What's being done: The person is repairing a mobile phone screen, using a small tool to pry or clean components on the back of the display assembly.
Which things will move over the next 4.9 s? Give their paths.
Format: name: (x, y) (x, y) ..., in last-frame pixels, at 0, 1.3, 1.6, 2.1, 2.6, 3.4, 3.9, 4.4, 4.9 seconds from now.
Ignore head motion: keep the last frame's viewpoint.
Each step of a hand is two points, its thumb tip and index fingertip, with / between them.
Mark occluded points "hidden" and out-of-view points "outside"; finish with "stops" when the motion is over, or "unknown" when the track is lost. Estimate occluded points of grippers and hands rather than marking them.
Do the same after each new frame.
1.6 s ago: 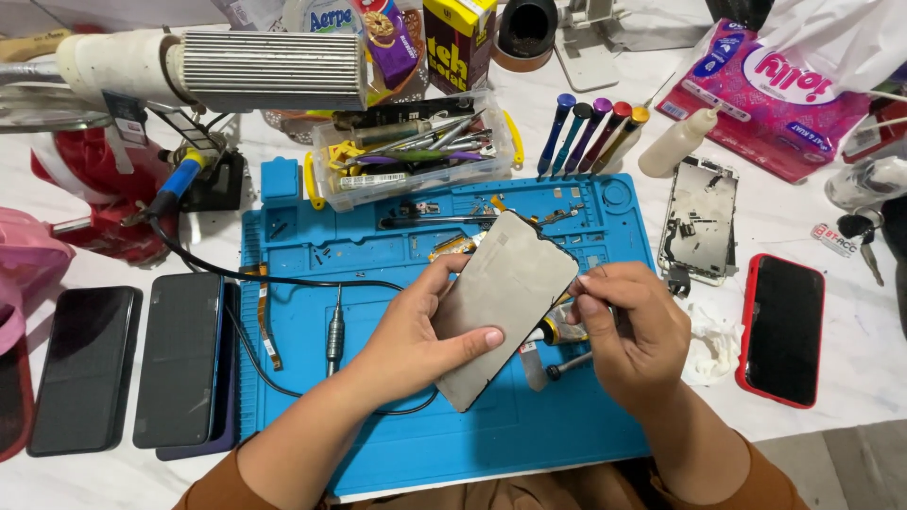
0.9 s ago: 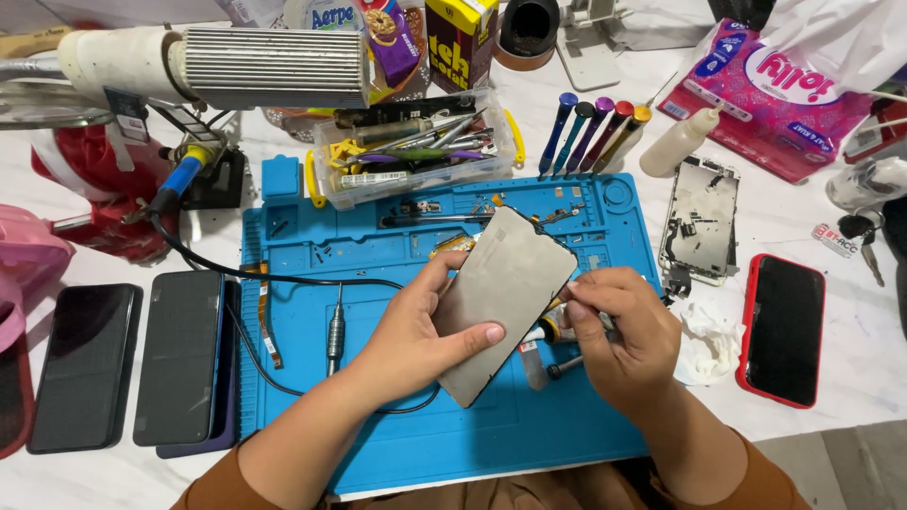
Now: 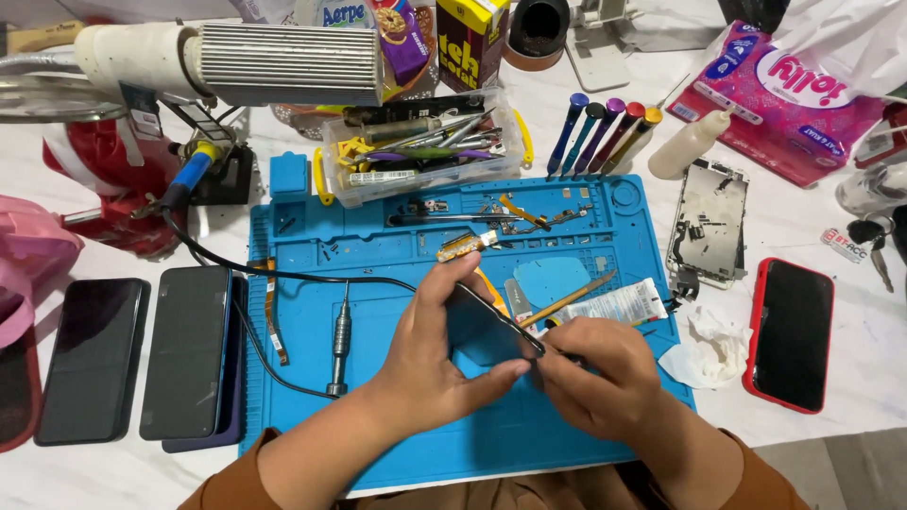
phone display panel with grey metal back: (490, 326) (474, 352) (479, 354) (479, 353) (485, 369) (471, 337) (465, 334) stops
small thin metal blade: (540, 340) (506, 367) (506, 365) (508, 364) hidden hidden hidden hidden hidden
left hand: (522, 368)/(473, 258) (506, 388)/(443, 342) (506, 394)/(441, 343) (505, 391)/(446, 344) (512, 412)/(464, 379) (509, 370)/(495, 353) (518, 366)/(528, 364) (511, 358)/(521, 349) (520, 359)/(541, 357)
right hand: (544, 371)/(545, 364) (517, 390)/(510, 371) (519, 386)/(509, 369) (522, 384)/(512, 367) (564, 402)/(560, 390) (540, 369)/(529, 353) stops

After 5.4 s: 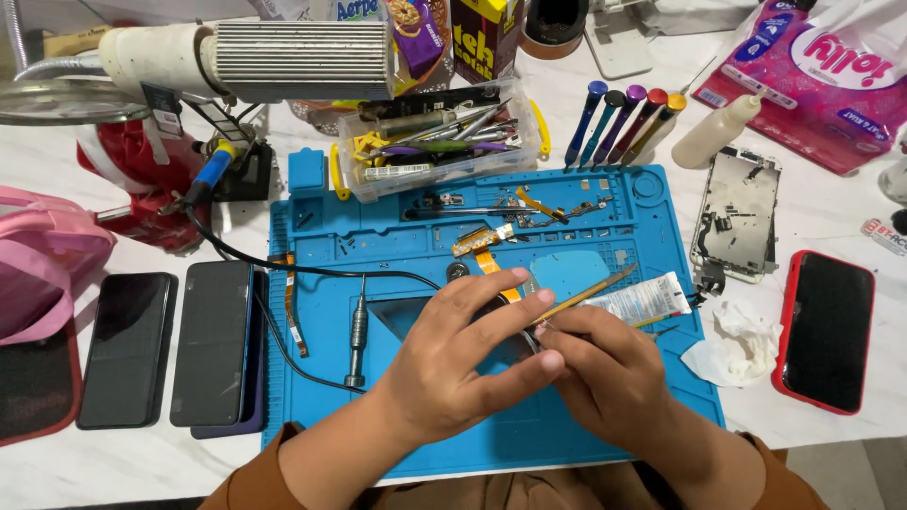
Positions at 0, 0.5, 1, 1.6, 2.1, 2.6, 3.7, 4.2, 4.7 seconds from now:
phone display panel with grey metal back: (471, 326) (467, 323) (463, 323) (471, 322) (484, 327) (474, 308) (473, 303) (490, 293) (527, 324)
small thin metal blade: hidden hidden hidden hidden hidden hidden hidden (546, 300) (561, 289)
left hand: (544, 358)/(565, 353) (525, 353)/(523, 337) (528, 352)/(538, 334) (522, 350)/(517, 328) (519, 370)/(456, 337) (446, 261)/(421, 224) (440, 258)/(420, 248) (398, 282)/(377, 192) (428, 352)/(456, 200)
right hand: (554, 359)/(546, 342) (552, 353)/(544, 344) (555, 348)/(543, 343) (554, 346)/(547, 340) (563, 361)/(558, 351) (551, 348)/(544, 339) (535, 336)/(526, 321) (541, 319)/(543, 290) (556, 301)/(556, 280)

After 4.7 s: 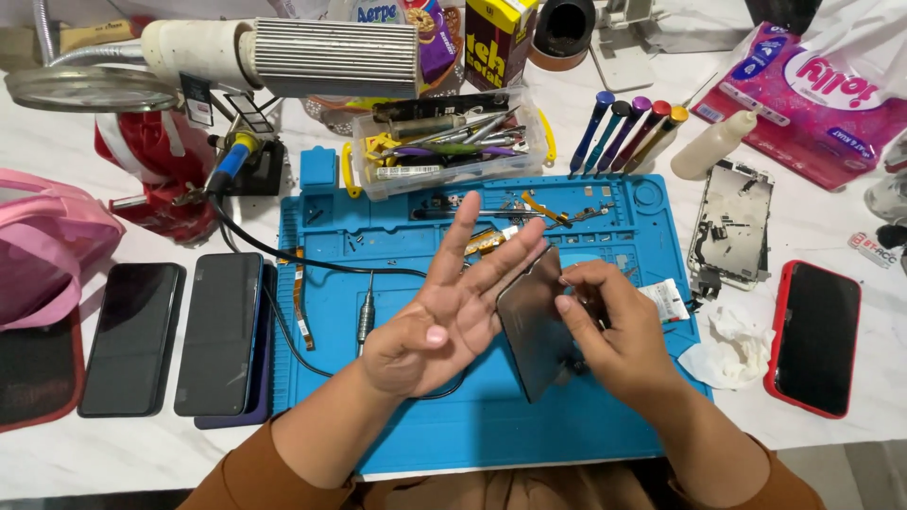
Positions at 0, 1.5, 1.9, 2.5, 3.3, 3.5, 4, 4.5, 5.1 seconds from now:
phone display panel with grey metal back: (536, 323) (551, 301) (550, 299) (563, 337) (514, 334) (512, 337) (516, 340) (513, 335) (511, 333)
small thin metal blade: (570, 290) (613, 273) (614, 274) (593, 274) (538, 348) (529, 359) (531, 359) (528, 367) (533, 388)
right hand: (565, 301)/(564, 281) (593, 267)/(596, 255) (593, 270)/(597, 258) (577, 281)/(586, 262) (564, 350)/(554, 355) (547, 371)/(540, 380) (539, 377)/(536, 377) (536, 378)/(535, 375) (542, 399)/(538, 398)

